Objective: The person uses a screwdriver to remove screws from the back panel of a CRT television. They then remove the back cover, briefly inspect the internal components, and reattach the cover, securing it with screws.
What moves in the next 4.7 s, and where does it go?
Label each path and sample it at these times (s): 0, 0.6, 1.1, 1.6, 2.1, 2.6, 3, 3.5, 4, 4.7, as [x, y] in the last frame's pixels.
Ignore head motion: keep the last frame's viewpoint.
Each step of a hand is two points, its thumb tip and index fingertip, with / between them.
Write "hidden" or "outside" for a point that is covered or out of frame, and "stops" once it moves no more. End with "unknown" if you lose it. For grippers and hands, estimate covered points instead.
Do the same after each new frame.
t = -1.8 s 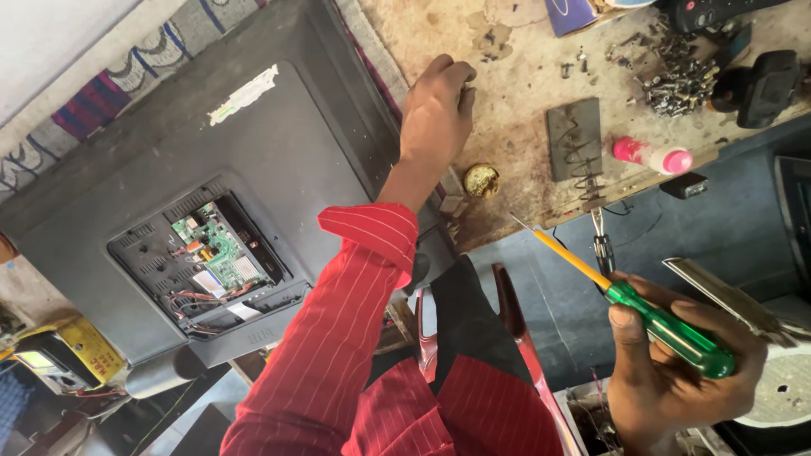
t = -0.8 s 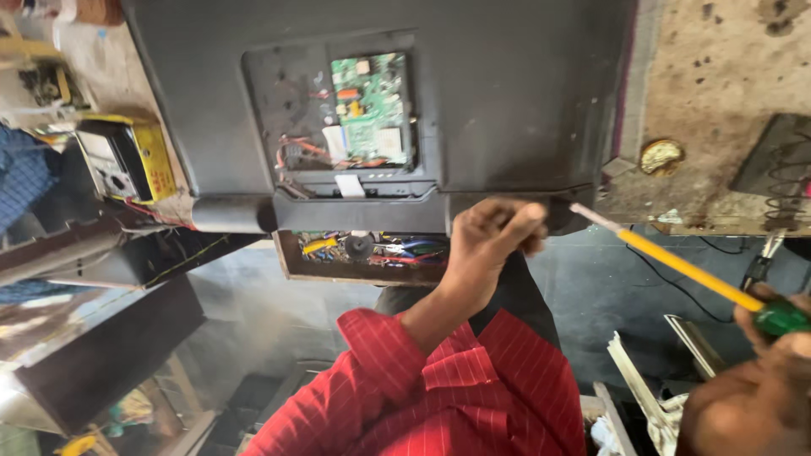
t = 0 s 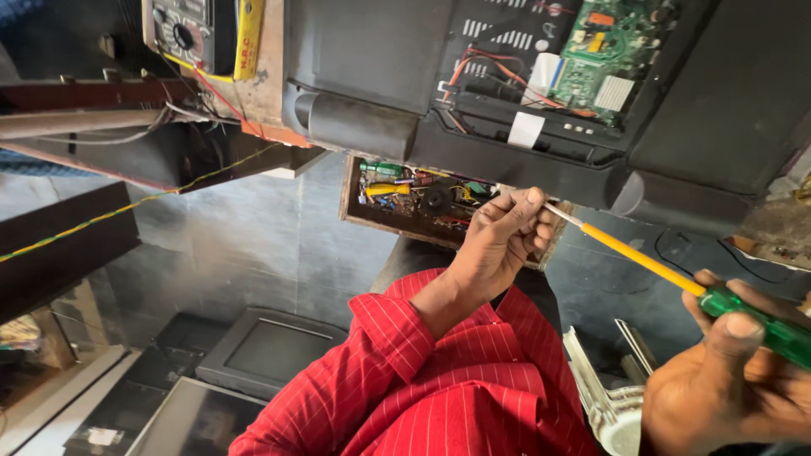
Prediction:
green-handled screwdriver with yellow shaft: [699, 291] [532, 211] [433, 177] [409, 151] [401, 145] [406, 134] [410, 130] [422, 142] [429, 180] [543, 256]
small metal screw: [542, 203] [449, 148] [417, 123] hidden hidden hidden hidden hidden hidden hidden
left hand: [530, 195]/[538, 210] [437, 152]/[455, 141] [421, 139]/[440, 126] [424, 155]/[438, 144] [420, 150]/[414, 135] [412, 141]/[420, 120] [420, 134]/[412, 111] [421, 142]/[419, 132] [414, 149]/[425, 117] [432, 167]/[432, 125]
right hand: [724, 313]/[764, 318] [540, 225]/[604, 226] [437, 191]/[459, 176] [415, 168]/[419, 136] [368, 175]/[363, 127] [364, 173]/[355, 132] [363, 160]/[334, 126] [377, 163]/[378, 144] [406, 170]/[444, 162] [563, 261]/[580, 266]

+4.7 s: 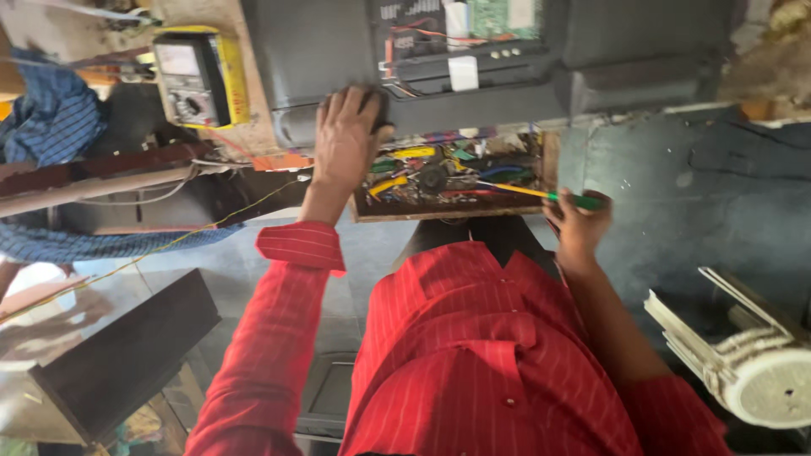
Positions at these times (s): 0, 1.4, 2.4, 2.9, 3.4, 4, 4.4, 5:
green-handled screwdriver with yellow shaft: [545, 195] hidden hidden hidden hidden hidden [517, 188] [517, 188]
dark gray plastic TV back cover: hidden hidden outside outside outside outside [506, 412] [457, 112]
right hand: [564, 192]/[585, 193] [414, 415]/[413, 410] outside outside outside outside outside/[529, 446] [556, 186]/[559, 182]

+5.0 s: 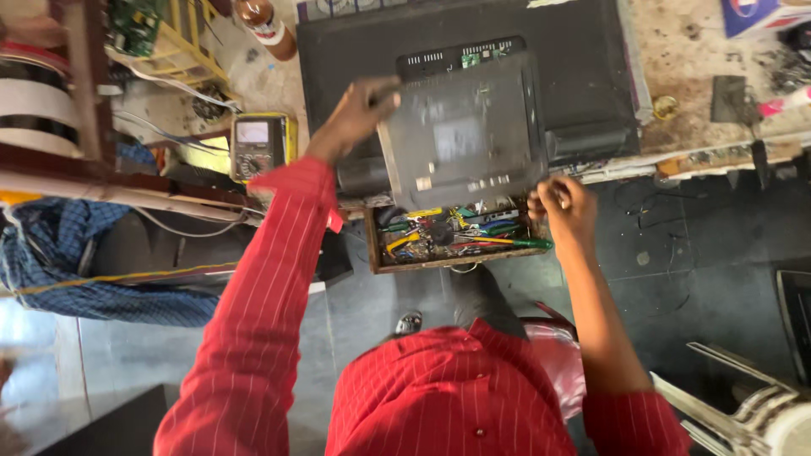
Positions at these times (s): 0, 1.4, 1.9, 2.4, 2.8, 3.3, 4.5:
dark gray plastic TV back cover: [463, 133] [465, 86] [463, 83] [464, 81] [465, 87] [465, 91] [463, 99]
left hand: [399, 103]/[396, 89] [434, 108]/[412, 75] [419, 137]/[408, 83] [429, 129]/[424, 88] [425, 129]/[424, 95] [420, 146]/[404, 98] [433, 161]/[410, 119]
right hand: [541, 185]/[542, 186] [532, 117]/[538, 103] [529, 117]/[532, 100] [520, 100]/[519, 82] [528, 104]/[526, 85] [524, 115]/[521, 91] [526, 109]/[522, 91]

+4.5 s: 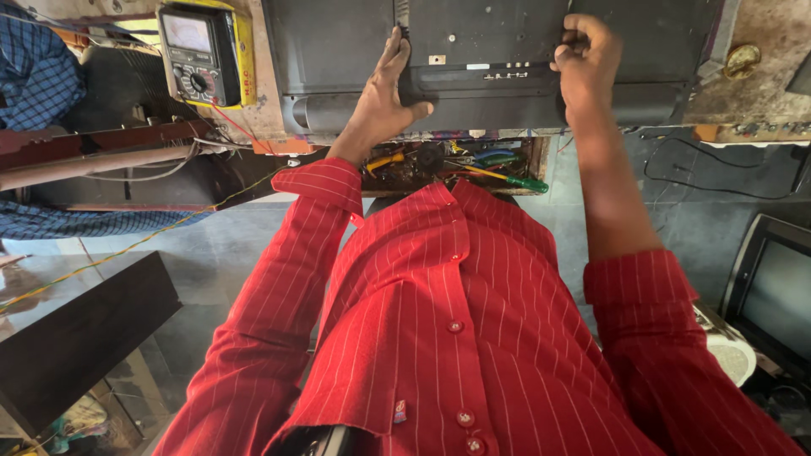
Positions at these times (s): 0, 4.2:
left hand: [427, 109]/[404, 42] [334, 137]/[334, 134]
right hand: [559, 50]/[561, 22] [484, 78]/[473, 70]

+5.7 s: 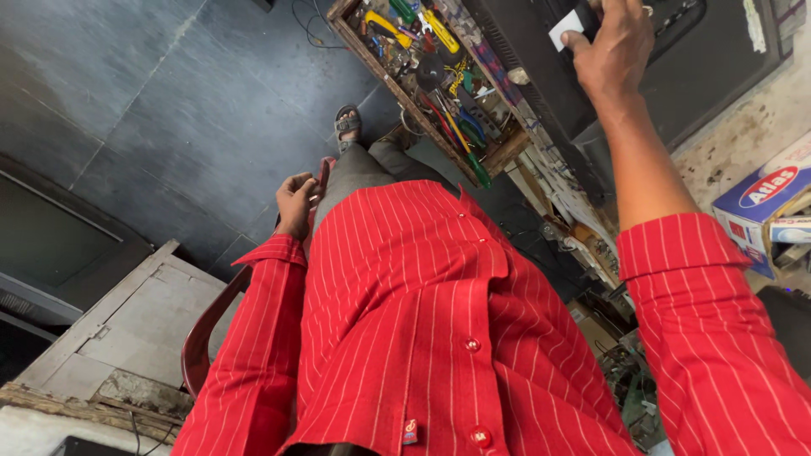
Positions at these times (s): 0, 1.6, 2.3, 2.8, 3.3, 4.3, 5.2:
left hand: [312, 180]/[312, 175] outside outside outside outside outside outside
right hand: [568, 42]/[596, 19] outside outside [662, 56]/[700, 46] [656, 44]/[684, 45] [614, 92]/[642, 76] [616, 89]/[647, 81]

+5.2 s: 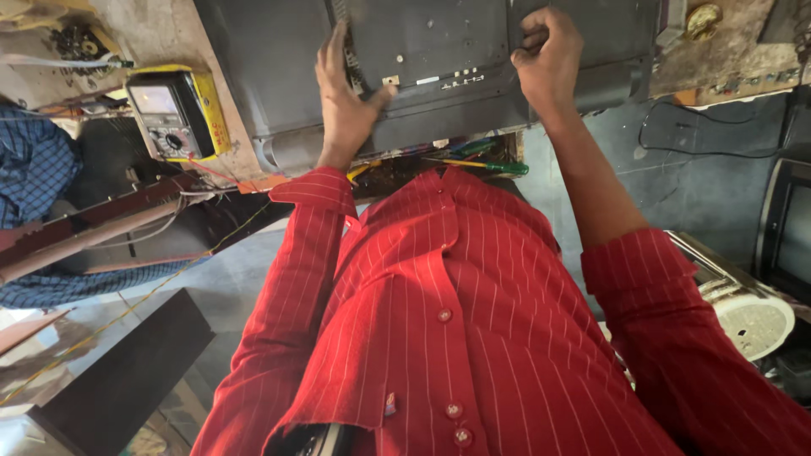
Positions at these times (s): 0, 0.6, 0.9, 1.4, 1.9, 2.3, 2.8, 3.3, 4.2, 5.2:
left hand: [395, 95]/[346, 30] [354, 86]/[340, 23] [369, 108]/[342, 30] [372, 129]/[338, 42] [381, 122]/[330, 45] [379, 124]/[333, 48] [374, 137]/[341, 86] [373, 161]/[358, 125] [369, 164]/[367, 139] [359, 151]/[346, 113]
right hand: [515, 57]/[526, 32] [512, 59]/[520, 42] [513, 59]/[518, 41] [508, 85]/[514, 56] [502, 94]/[515, 59] [497, 104]/[515, 54] [497, 94]/[513, 56] [497, 99]/[510, 57] [386, 79]/[372, 15] [419, 25]/outside

